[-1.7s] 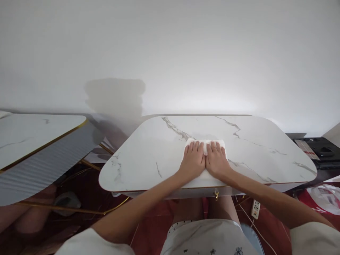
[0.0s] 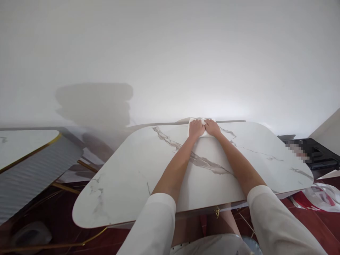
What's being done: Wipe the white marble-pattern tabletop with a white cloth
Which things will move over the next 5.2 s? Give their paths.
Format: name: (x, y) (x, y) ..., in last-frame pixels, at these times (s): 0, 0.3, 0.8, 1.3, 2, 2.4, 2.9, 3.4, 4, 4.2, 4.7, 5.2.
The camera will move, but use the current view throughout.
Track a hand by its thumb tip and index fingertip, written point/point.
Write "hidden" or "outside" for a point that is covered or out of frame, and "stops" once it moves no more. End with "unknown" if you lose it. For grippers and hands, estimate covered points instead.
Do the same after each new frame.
white folded cloth: (203, 127) (205, 129) (206, 142) (206, 173) (216, 177) (213, 151) (207, 130) (206, 127) (213, 126) (215, 129) (214, 143) (219, 175)
left hand: (203, 125)/(202, 123) (203, 128)/(203, 126) (203, 139)/(203, 137) (204, 170)/(202, 159) (216, 174)/(212, 161) (211, 149)/(210, 145) (206, 128)/(206, 126) (205, 125)/(204, 123) (213, 125)/(211, 123) (214, 128)/(212, 126) (214, 142)/(211, 137) (219, 174)/(214, 160)
right hand: (208, 124)/(205, 122) (208, 126)/(205, 123) (208, 138)/(206, 135) (210, 170)/(207, 158) (221, 172)/(215, 161) (216, 148)/(212, 141) (210, 127)/(207, 124) (209, 124)/(206, 121) (217, 124)/(214, 120) (218, 126)/(215, 123) (217, 140)/(214, 134) (225, 172)/(220, 159)

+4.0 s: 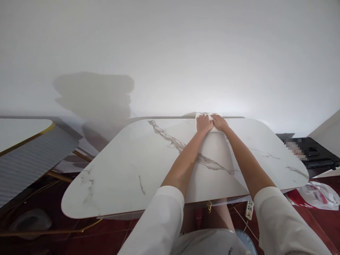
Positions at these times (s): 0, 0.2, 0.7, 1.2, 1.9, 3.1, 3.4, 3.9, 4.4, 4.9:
white folded cloth: (210, 122) (212, 124) (210, 139) (213, 171) (220, 148) (213, 121) (215, 122) (218, 125) (223, 141) (227, 169)
left hand: (210, 121)/(208, 119) (211, 123)/(209, 121) (210, 137)/(208, 133) (212, 170)/(209, 156) (218, 147)/(216, 141) (213, 119)/(211, 118) (216, 119)/(213, 118) (219, 124)/(216, 121) (224, 139)/(220, 133) (229, 169)/(221, 155)
right hand: (214, 119)/(211, 116) (215, 122)/(212, 118) (213, 136)/(211, 130) (219, 168)/(214, 155) (223, 145)/(218, 137) (216, 118)/(213, 115) (218, 118)/(215, 115) (221, 121)/(218, 118) (225, 136)/(221, 130) (230, 165)/(224, 152)

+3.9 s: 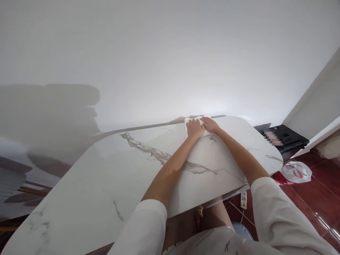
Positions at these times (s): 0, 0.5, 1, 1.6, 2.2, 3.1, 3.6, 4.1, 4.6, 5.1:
white folded cloth: (201, 126) (207, 142) (213, 169) (221, 161) (206, 131) (204, 122) (207, 124) (212, 138) (222, 168) (230, 163)
left hand: (201, 125)/(198, 122) (207, 140)/(203, 134) (214, 170)/(206, 156) (223, 159)/(215, 148) (206, 130)/(203, 126) (205, 120)/(201, 119) (208, 122)/(206, 120) (213, 136)/(209, 131) (224, 168)/(215, 155) (234, 162)/(223, 150)
right hand: (203, 122)/(199, 119) (208, 137)/(204, 131) (215, 165)/(208, 153) (223, 154)/(216, 145) (208, 128)/(202, 124) (207, 119)/(202, 116) (211, 120)/(207, 117) (214, 133)/(211, 128) (224, 164)/(217, 153) (232, 157)/(226, 146)

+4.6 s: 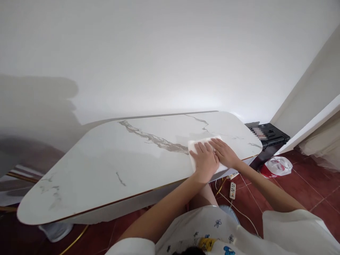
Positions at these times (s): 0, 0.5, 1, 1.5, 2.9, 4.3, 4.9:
white folded cloth: (211, 153) (218, 150) (207, 128) (201, 120) (206, 122) (226, 148) (217, 129)
left hand: (213, 153)/(206, 142) (221, 149)/(214, 139) (211, 126)/(207, 124) (203, 118)/(201, 117) (208, 120)/(204, 116) (229, 148)/(224, 138) (219, 127)/(215, 122)
right hand: (213, 149)/(208, 141) (221, 145)/(216, 137) (212, 125)/(209, 121) (205, 117)/(203, 113) (210, 119)/(207, 115) (229, 145)/(224, 137) (219, 125)/(216, 121)

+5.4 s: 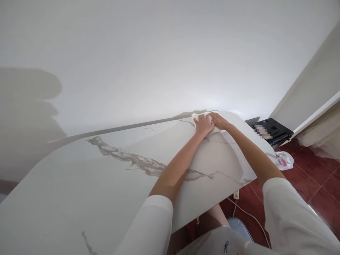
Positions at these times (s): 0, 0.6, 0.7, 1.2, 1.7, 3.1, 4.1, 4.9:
white folded cloth: (208, 122) (206, 117) (209, 118) (212, 120) (220, 131) (235, 152) (215, 124) (214, 117)
left hand: (212, 122)/(209, 117) (211, 116)/(208, 113) (213, 116)/(209, 113) (216, 119)/(213, 115) (223, 130)/(218, 125) (242, 152)/(232, 140) (219, 121)/(216, 119) (217, 115)/(213, 113)
right hand: (212, 119)/(207, 115) (210, 115)/(206, 111) (212, 114)/(207, 111) (215, 117)/(211, 113) (222, 127)/(217, 122) (240, 149)/(231, 139) (219, 119)/(214, 115) (216, 114)/(212, 111)

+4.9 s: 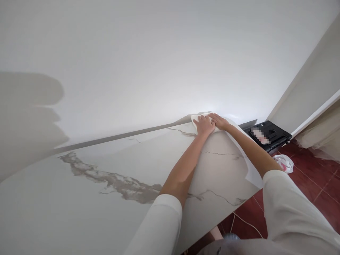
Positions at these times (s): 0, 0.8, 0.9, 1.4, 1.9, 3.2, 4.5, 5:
white folded cloth: (208, 123) (219, 140) (222, 144) (234, 166) (245, 168) (207, 122) (224, 141) (231, 156)
left hand: (210, 121)/(207, 118) (224, 140)/(218, 133) (227, 144)/(220, 136) (240, 167)/(230, 152) (253, 169)/(240, 153) (212, 120)/(208, 117) (229, 142)/(223, 133) (238, 156)/(229, 144)
right hand: (210, 119)/(206, 115) (223, 135)/(218, 129) (226, 140)/(220, 132) (239, 161)/(230, 149) (249, 161)/(238, 150) (212, 118)/(207, 114) (228, 138)/(222, 130) (236, 150)/(229, 140)

